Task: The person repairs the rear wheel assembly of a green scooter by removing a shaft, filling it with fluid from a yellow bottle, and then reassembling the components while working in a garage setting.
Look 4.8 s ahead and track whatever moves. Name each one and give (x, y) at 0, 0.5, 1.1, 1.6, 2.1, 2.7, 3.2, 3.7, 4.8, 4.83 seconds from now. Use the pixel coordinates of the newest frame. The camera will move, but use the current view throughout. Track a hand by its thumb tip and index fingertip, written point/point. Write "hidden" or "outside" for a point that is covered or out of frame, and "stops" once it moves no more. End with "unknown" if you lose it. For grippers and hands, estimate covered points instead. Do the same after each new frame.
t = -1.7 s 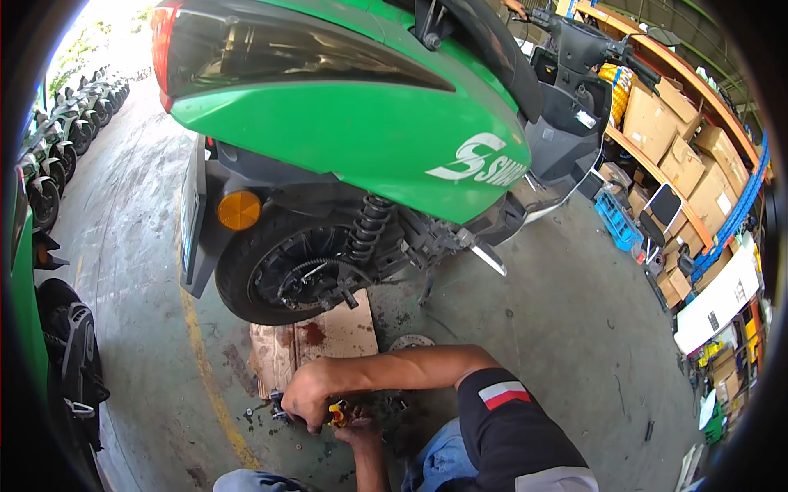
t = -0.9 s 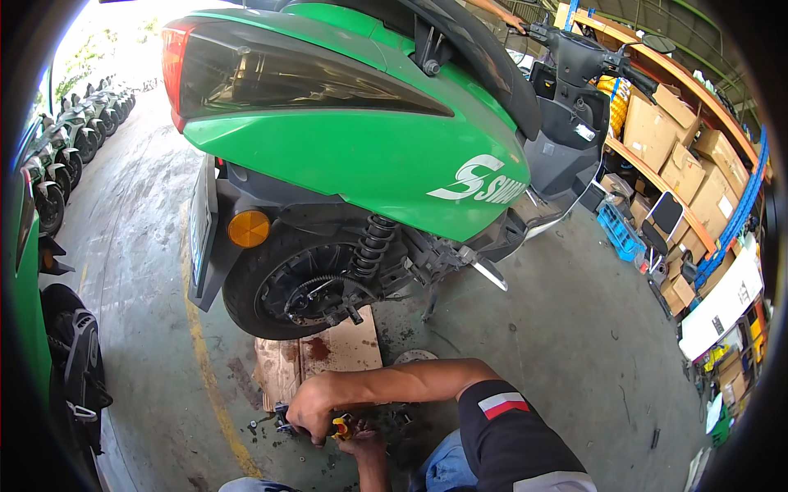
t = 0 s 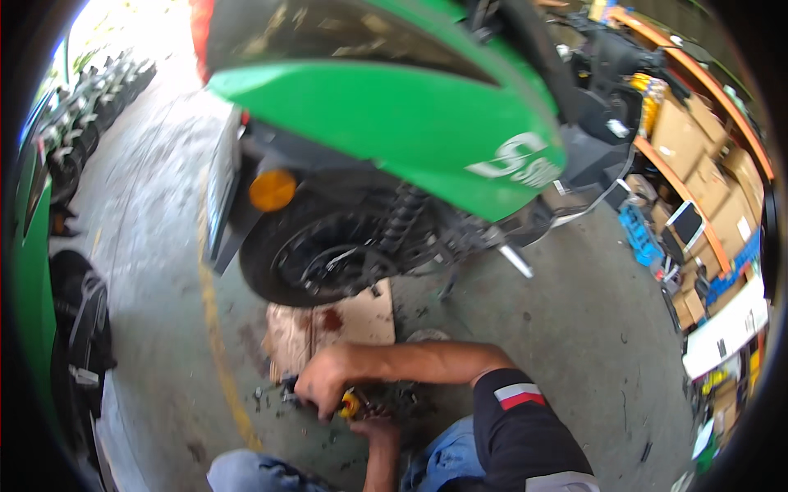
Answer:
dark fluid syringe: (340, 406) (340, 386) (343, 385) (341, 386) (340, 390) (349, 392) stops
left hand: (344, 411)/(362, 400) (297, 288)/(279, 272) (351, 279)/(321, 250) (350, 278)/(321, 248) (346, 277)/(319, 249) stops
right hand: (328, 420)/(325, 405) (342, 399)/(341, 387) (349, 397)/(347, 387) (346, 401)/(347, 391) (345, 406)/(344, 394) stops

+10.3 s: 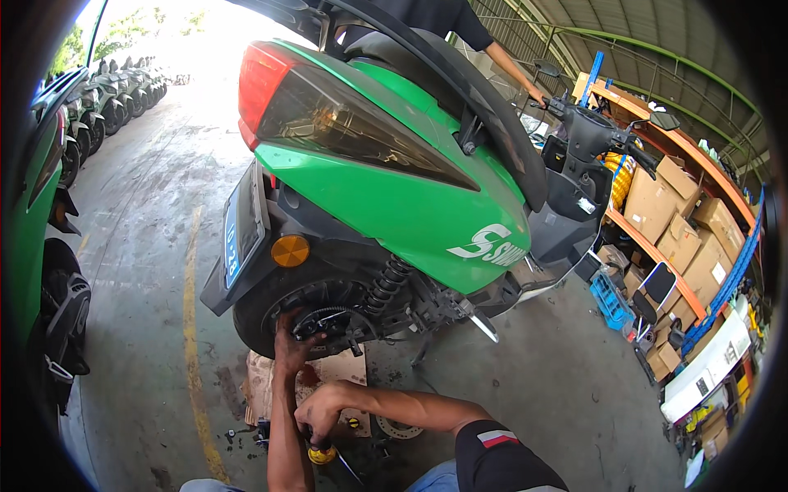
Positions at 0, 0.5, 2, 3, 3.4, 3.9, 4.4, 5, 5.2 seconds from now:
dark fluid syringe: (310, 437) (310, 440) (312, 448) (304, 447) (322, 448) stops
left hand: (323, 339)/(300, 311) (269, 312)/(240, 298) (250, 342)/(232, 327) (270, 357)/(248, 339) (276, 298)/(252, 282) (242, 339)/(233, 328) (281, 291)/(253, 274) (239, 340)/(230, 330) (240, 342)/(231, 331)
right hand: (319, 443)/(318, 437) (318, 447)/(308, 440) (310, 458)/(308, 447) (314, 460)/(313, 450) (313, 462)/(319, 447) (311, 464)/(310, 451) stops

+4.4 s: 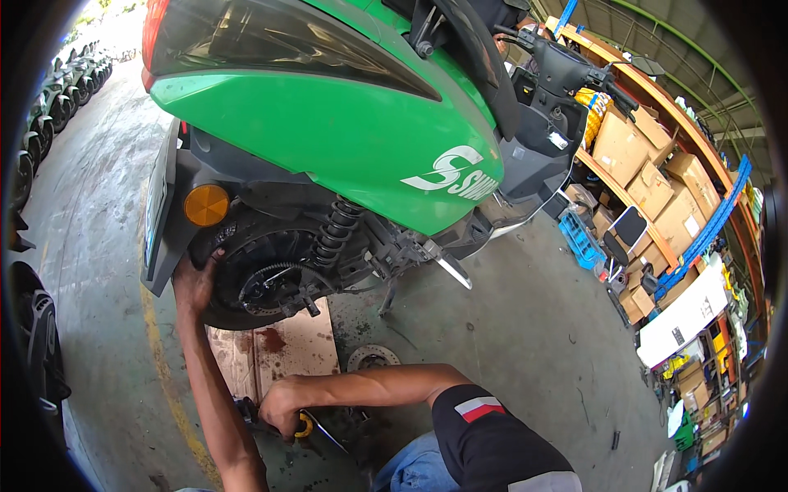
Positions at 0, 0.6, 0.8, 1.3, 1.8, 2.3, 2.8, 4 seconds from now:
left hand: (222, 254)/(193, 240) (194, 315)/(185, 305) (196, 317)/(187, 307) (200, 272)/(174, 258) (213, 321)/(207, 318) (205, 275)/(180, 262) (202, 299)/(184, 288) (209, 272)/(173, 259)

